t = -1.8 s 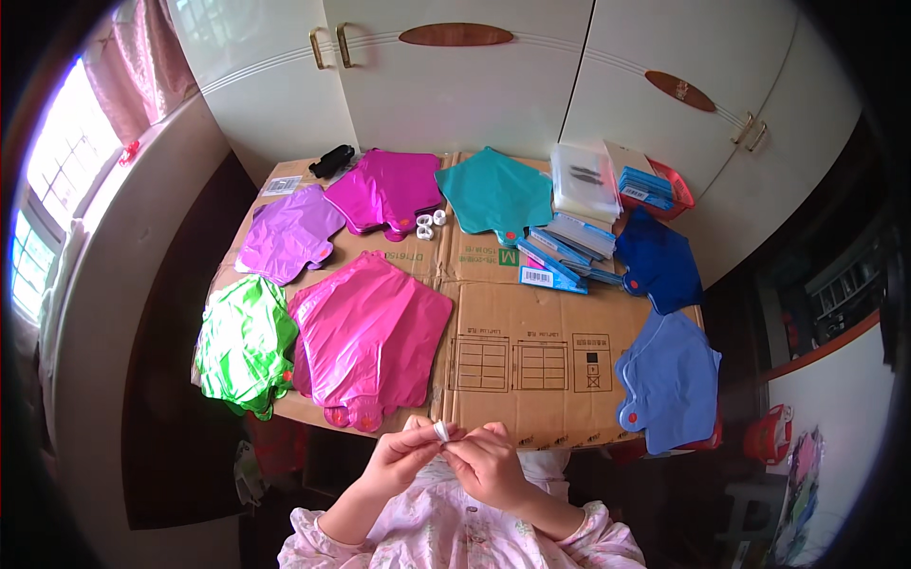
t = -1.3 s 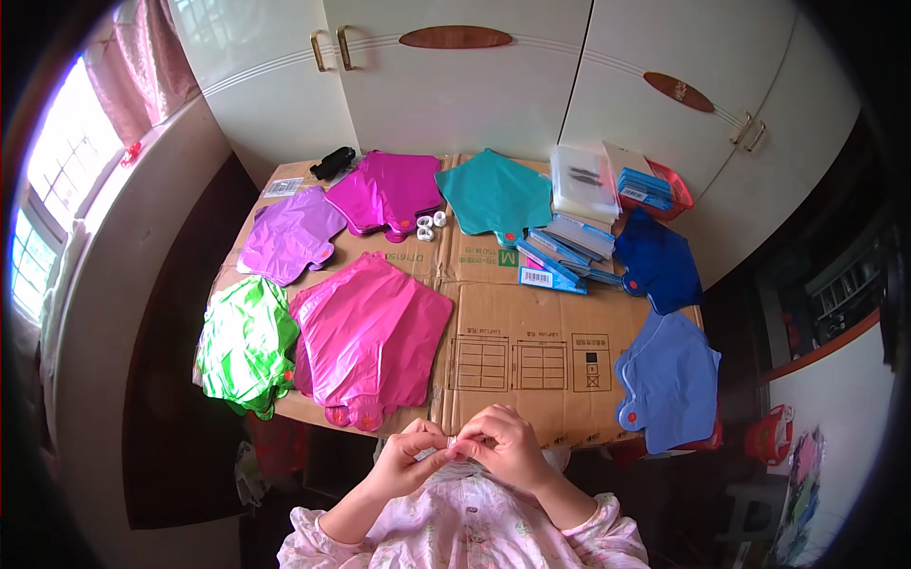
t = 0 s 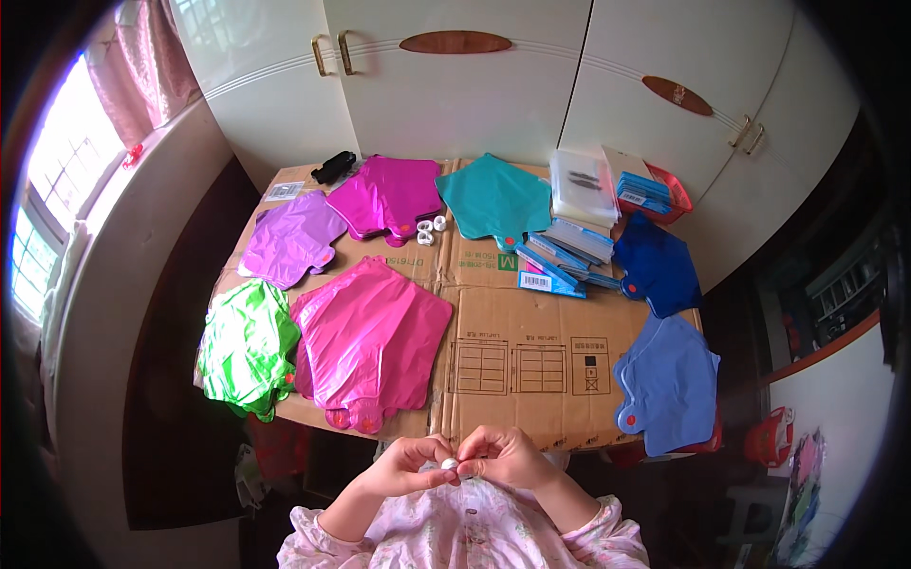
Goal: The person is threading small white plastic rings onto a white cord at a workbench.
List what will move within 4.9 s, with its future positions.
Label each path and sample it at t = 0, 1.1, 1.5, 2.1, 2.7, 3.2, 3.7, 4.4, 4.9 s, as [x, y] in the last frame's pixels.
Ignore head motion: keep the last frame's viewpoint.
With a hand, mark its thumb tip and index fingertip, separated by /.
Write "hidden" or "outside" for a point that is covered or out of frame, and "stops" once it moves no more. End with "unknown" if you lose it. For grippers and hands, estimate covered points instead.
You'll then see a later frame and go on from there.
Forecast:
white ribbon coil: [448, 464] [453, 448] [456, 436] [447, 241] [443, 235] stops
bundle of loose white ribbons: hidden hidden hidden hidden hidden hidden hidden [442, 457] [423, 460]
left hand: [451, 477]/[453, 475] [453, 458]/[445, 444] [456, 436]/[441, 420] [371, 379]/[360, 371] [366, 393]/[354, 384] [371, 397]/[363, 392] [384, 423]/[381, 413] [427, 465]/[427, 450] [342, 438]/[341, 429]
right hand: [462, 468]/[465, 462] [466, 455]/[459, 446] [464, 440]/[464, 429] [456, 238]/[456, 238] [445, 240]/[445, 235] [442, 234]/[442, 233] [467, 228]/[455, 223] outside [510, 478]/[507, 470]

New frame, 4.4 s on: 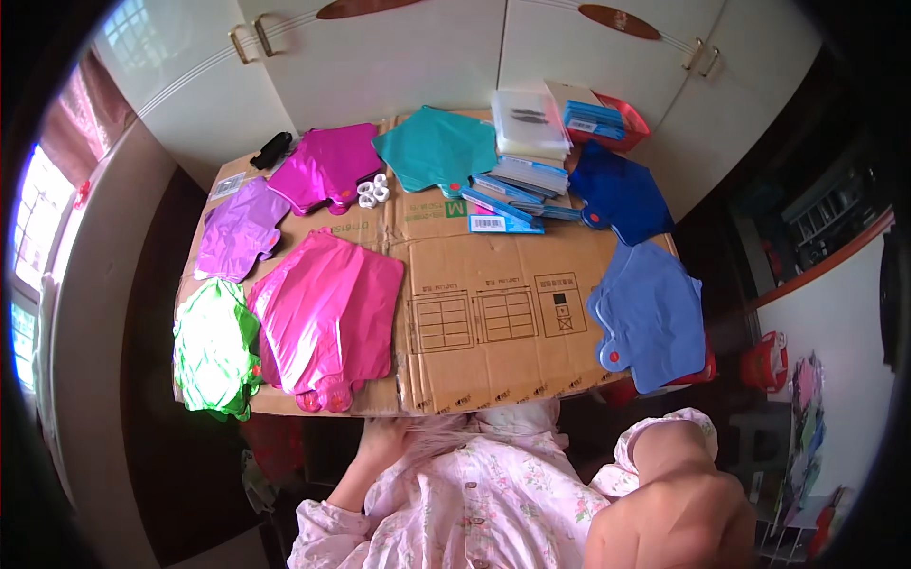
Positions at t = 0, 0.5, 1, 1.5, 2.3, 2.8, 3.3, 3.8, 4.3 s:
white ribbon coil: hidden hidden hidden [487, 436] [466, 445] [457, 445] [426, 438] [404, 455] [411, 465]
bundle of loose white ribbons: [427, 425] [409, 432] [458, 433] [423, 433] stops
left hand: [414, 436]/[411, 420] [327, 424]/[325, 416] [434, 446]/[431, 432] [441, 444]/[435, 453] [458, 468]/[456, 456] [443, 452]/[451, 442] [419, 452]/[430, 443] [407, 469]/[421, 467] [398, 470]/[415, 467]
right hand: outside [498, 436]/[493, 428] [511, 430]/[511, 428] [532, 437]/[528, 435] [471, 485]/[447, 419] [470, 458]/[468, 459] [441, 469]/[433, 468] [430, 461]/[426, 460] [421, 462]/[420, 457]

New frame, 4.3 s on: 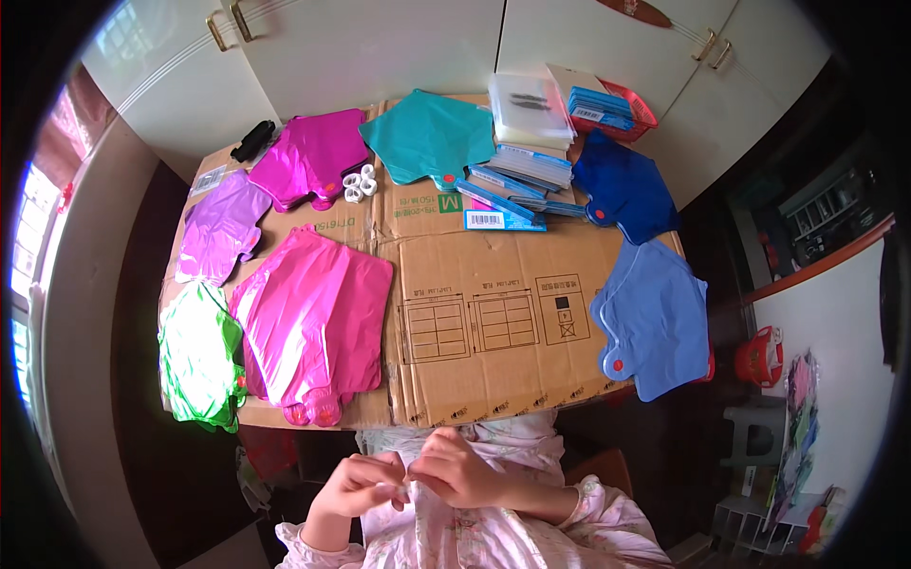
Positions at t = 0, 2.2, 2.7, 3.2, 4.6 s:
white ribbon coil: [406, 481] hidden [421, 389] [425, 435] [425, 428]
right hand: [416, 475]/[414, 471] [497, 479]/[494, 437] [439, 431]/[435, 425] [439, 422]/[437, 415] [437, 438]/[427, 429]

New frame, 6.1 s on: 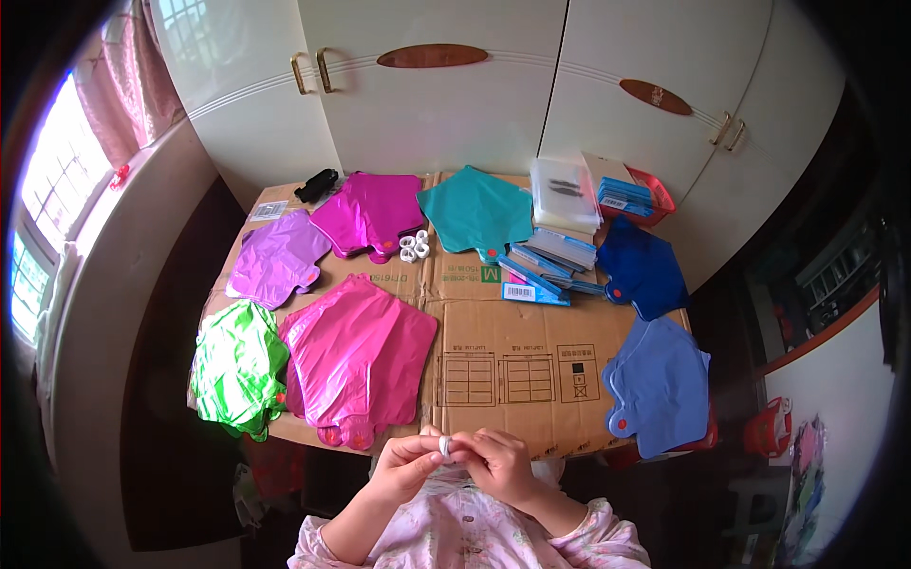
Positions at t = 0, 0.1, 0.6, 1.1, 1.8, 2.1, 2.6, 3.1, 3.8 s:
white ribbon coil: [444, 445] [440, 432] [442, 439] [447, 449] [443, 446] [434, 430] [435, 253] stops
left hand: [436, 457]/[449, 442] [440, 451]/[448, 429] [433, 448]/[449, 438] [442, 460]/[457, 456] [443, 461]/[443, 445] [430, 437]/[410, 413] [368, 405]/[355, 397] [349, 414]/[339, 406] [420, 492]/[423, 484]
right hand: [458, 450]/[454, 438] [456, 446]/[453, 437] [476, 434]/[468, 424] [466, 444]/[455, 434] [458, 447]/[460, 431] [451, 437]/[442, 417] [441, 251]/[442, 251] [437, 243]/[439, 241] [507, 437]/[474, 433]

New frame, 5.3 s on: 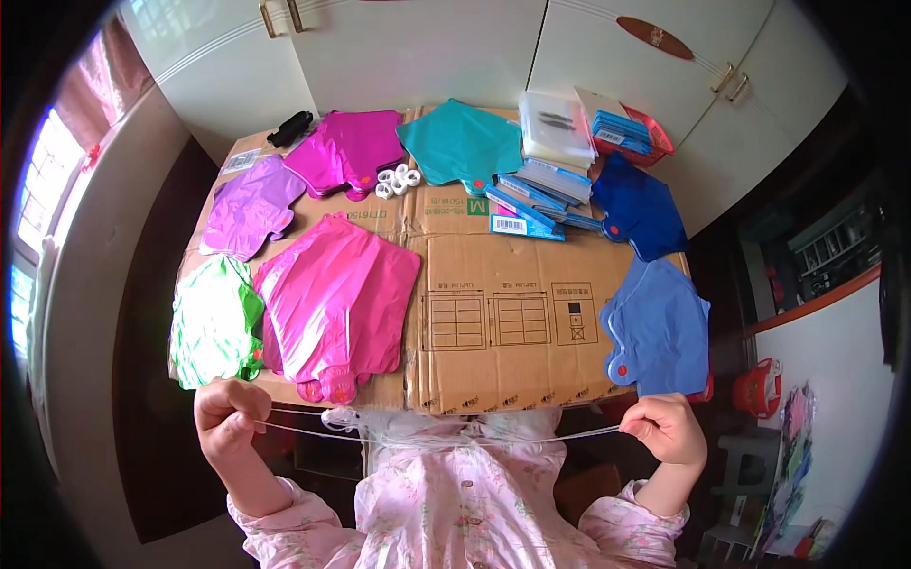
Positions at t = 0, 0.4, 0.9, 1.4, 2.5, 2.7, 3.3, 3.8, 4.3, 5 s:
white ribbon coil: [444, 442] [470, 447] [420, 424] [383, 456] [149, 170] [328, 359] [451, 380] [445, 426] [429, 439] [421, 421]
left hand: [253, 425]/[261, 429] [448, 459]/[452, 453] [408, 429]/[410, 425] [374, 468]/[377, 473] unknown
right hand: [617, 431]/[623, 428] [478, 469]/[459, 409] [425, 441]/[423, 439] [402, 453]/[393, 448] [452, 468]/[443, 429] [491, 465]/[475, 399] [459, 397]/[455, 395] [452, 416]/[451, 412] [444, 423]/[442, 421] [432, 441]/[430, 435]

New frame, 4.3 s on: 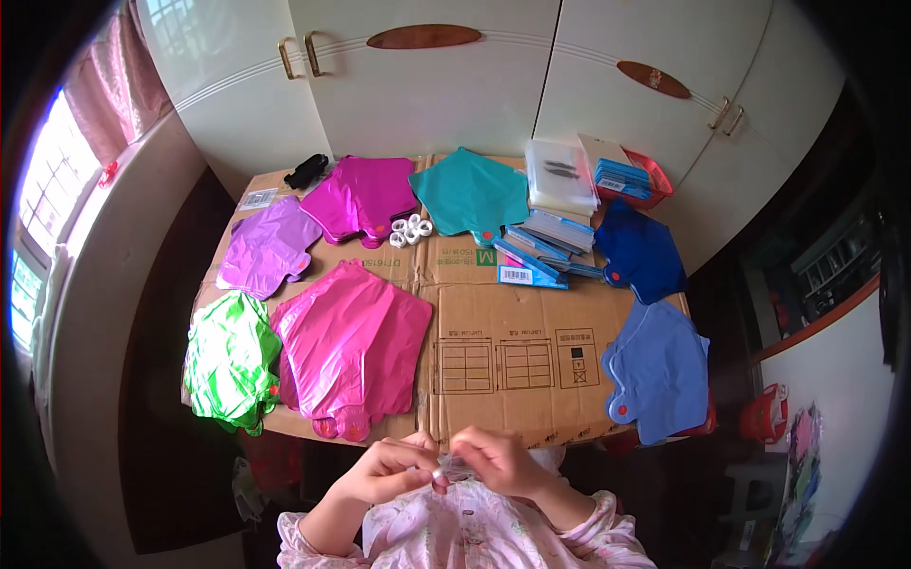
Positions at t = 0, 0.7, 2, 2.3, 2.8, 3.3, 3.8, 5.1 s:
white ribbon coil: [438, 475] [432, 458] [162, 224] [226, 145] [411, 311] [439, 391] [445, 402] [430, 429]
right hand: [453, 460]/[451, 459] [441, 477]/[439, 472] [445, 486]/[440, 482] [459, 492]/[448, 481] [434, 395]/[436, 386] [456, 419]/[453, 413] [462, 417]/[461, 412] [445, 438]/[445, 433]

